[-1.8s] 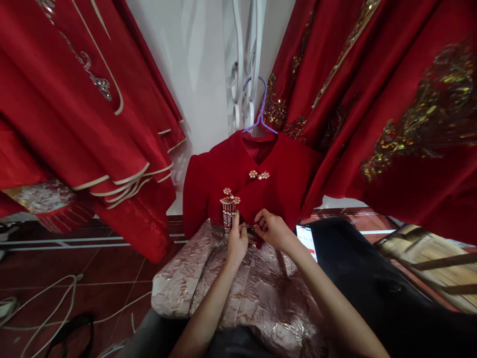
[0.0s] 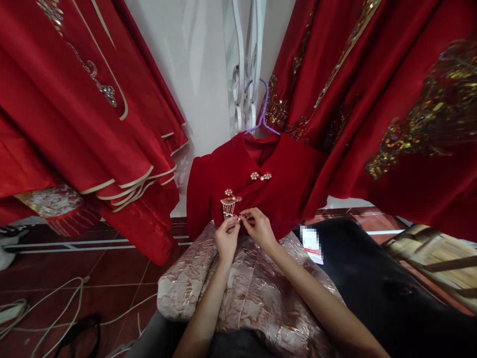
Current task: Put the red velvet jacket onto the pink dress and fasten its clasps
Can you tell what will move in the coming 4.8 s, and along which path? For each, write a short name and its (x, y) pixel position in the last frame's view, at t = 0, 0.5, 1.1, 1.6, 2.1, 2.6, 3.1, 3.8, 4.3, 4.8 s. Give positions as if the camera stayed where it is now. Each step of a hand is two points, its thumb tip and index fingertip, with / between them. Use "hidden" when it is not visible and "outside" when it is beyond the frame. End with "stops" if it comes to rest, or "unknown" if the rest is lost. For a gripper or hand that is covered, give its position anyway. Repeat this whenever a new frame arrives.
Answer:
red velvet jacket: (253, 187) (253, 186) (253, 187) (254, 186) (254, 187) (256, 188) (263, 190) (254, 194) (253, 158) (247, 165)
pink brocade dress: (252, 286) (252, 286) (252, 286) (252, 286) (252, 286) (252, 286) (252, 286) (252, 286) (252, 286) (253, 266)
left hand: (239, 222)/(238, 218) (238, 223)/(236, 217) (238, 223)/(237, 222) (233, 211)/(233, 207) (233, 199)/(233, 197) (256, 189)/(259, 181) (266, 178)/(265, 177) (228, 170)/(228, 152) (203, 135)/(207, 132) (200, 143)/(198, 142)
right hand: (244, 218)/(241, 215) (251, 219)/(248, 215) (244, 222)/(244, 220) (248, 232)/(247, 229) (257, 241)/(255, 236) (270, 254)/(268, 247) (281, 251)/(273, 245) (250, 172)/(270, 151) (279, 141)/(313, 107) (287, 151)/(297, 145)

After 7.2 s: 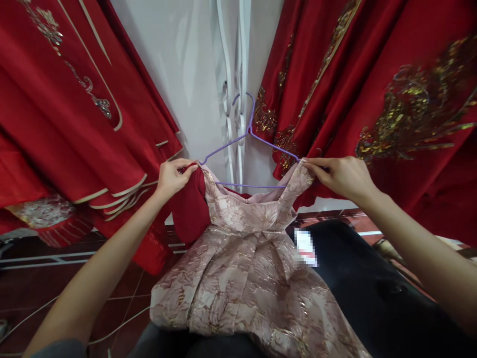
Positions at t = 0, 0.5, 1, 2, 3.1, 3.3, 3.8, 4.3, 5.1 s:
red velvet jacket: (190, 209) (186, 214) (228, 219) (210, 236) (219, 232) (197, 217) (179, 220) (177, 218) (184, 219)
pink brocade dress: (250, 271) (249, 270) (251, 289) (254, 286) (256, 284) (253, 273) stops
left hand: (197, 167)/(197, 166) (180, 171)/(178, 172) (194, 216)/(191, 218) (245, 211)/(244, 212) (249, 197)/(250, 197) (204, 179)/(202, 179) (183, 187)/(180, 189) (181, 186)/(179, 188) (192, 182)/(192, 183)
right hand: (309, 166)/(306, 160) (332, 187)/(328, 189) (354, 225)/(345, 225) unknown

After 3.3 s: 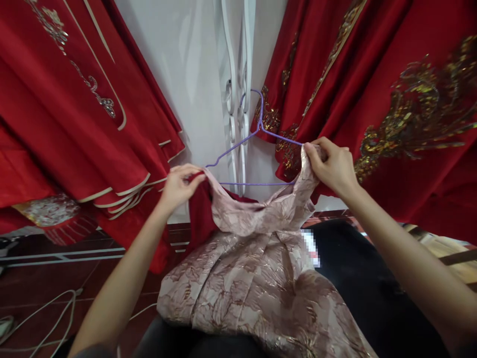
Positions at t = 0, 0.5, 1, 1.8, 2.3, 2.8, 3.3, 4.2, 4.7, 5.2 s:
red velvet jacket: (200, 217) (182, 219) (180, 218) (188, 218) (197, 217) (202, 209) (179, 214) (223, 166) (224, 165) (231, 169)
purple wire hanger: (260, 129) (258, 129) (258, 130) (259, 130) (258, 128) (258, 130) (256, 129) (251, 132) stops
left hand: (207, 178)/(205, 179) (186, 186)/(183, 189) (184, 186)/(182, 188) (195, 181)/(195, 183) (212, 182)/(211, 184) (207, 172)/(203, 173) (177, 170)/(177, 170) (229, 137)/(228, 138) (227, 134)/(225, 135) (219, 130)/(218, 134)
right hand: (306, 147)/(306, 152) (302, 151)/(302, 154) (302, 151)/(304, 152) (302, 151)/(304, 153) (300, 153)/(299, 156) (299, 153)/(299, 157) (295, 155)/(294, 159) (239, 171)/(234, 170) (241, 172)/(239, 173) (242, 173)/(244, 170)

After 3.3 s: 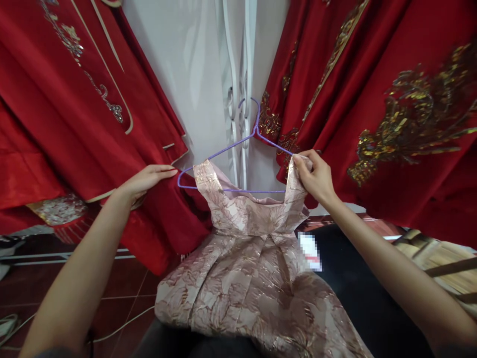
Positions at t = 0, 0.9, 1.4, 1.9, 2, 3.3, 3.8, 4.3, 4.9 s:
red velvet jacket: (181, 214) (224, 168) (226, 167) (233, 171) (239, 172) (256, 173) (252, 175) (250, 177) (248, 174)
left hand: (180, 172)/(180, 171) (231, 140)/(230, 141) (228, 137)/(227, 139) (221, 133)/(220, 137) (212, 128)/(213, 133) (180, 151)/(184, 146) (211, 173)/(206, 173) (214, 178)/(208, 181) (221, 189)/(217, 187)
right hand: (295, 158)/(294, 162) (241, 173)/(235, 172) (242, 174)/(240, 175) (243, 176)/(245, 173) (244, 165)/(250, 165) unknown

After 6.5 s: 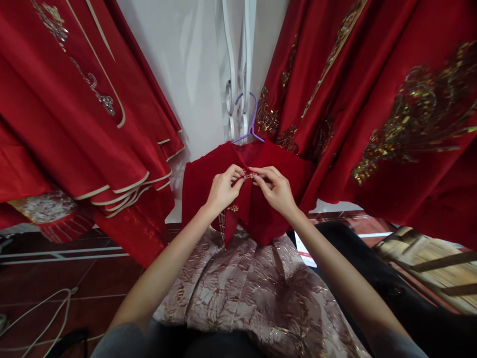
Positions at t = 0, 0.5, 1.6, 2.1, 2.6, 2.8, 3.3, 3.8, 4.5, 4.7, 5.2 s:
left hand: (244, 179)/(245, 177) (252, 182)/(248, 178) (253, 183)/(258, 180) (248, 190)/(253, 185) (256, 194)/(257, 188) (227, 195)/(225, 194) (228, 198)/(227, 196) (232, 201)/(229, 195) (236, 219)/(231, 212) (237, 223)/(234, 220) (243, 227)/(239, 215)
right hand: (258, 178)/(249, 169) (258, 178)/(248, 167) (254, 185)/(261, 167) (291, 204)/(291, 198) (258, 226)/(253, 213) (249, 217)/(247, 204) (238, 205)/(233, 193) (236, 198)/(232, 193) (247, 211)/(243, 208) (244, 223)/(242, 216) (257, 216)/(261, 213)

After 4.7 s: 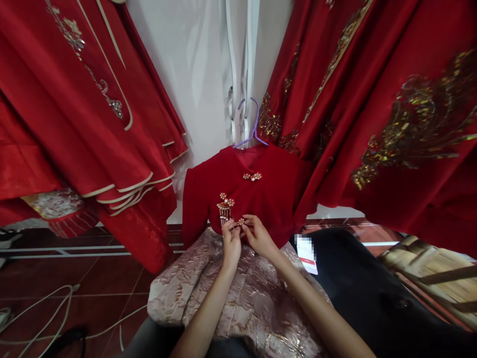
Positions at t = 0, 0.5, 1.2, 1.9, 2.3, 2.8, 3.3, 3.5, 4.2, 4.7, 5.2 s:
left hand: (237, 225)/(234, 221) (242, 229)/(238, 217) (238, 229)/(237, 223) (240, 228)/(238, 223) (239, 231)/(238, 224) (235, 229)/(232, 221) (238, 230)/(240, 223) (237, 229)/(238, 226) (233, 216)/(231, 214) (227, 202)/(226, 200) (250, 182)/(252, 177)
right hand: (242, 225)/(242, 217) (255, 218)/(260, 216) (249, 222)/(248, 219) (244, 226)/(240, 222) (244, 227)/(240, 223) (246, 224)/(241, 220) (246, 225)/(246, 216) (242, 226)/(245, 221) (245, 230)/(247, 227) (251, 237)/(252, 233) (268, 245)/(268, 239)

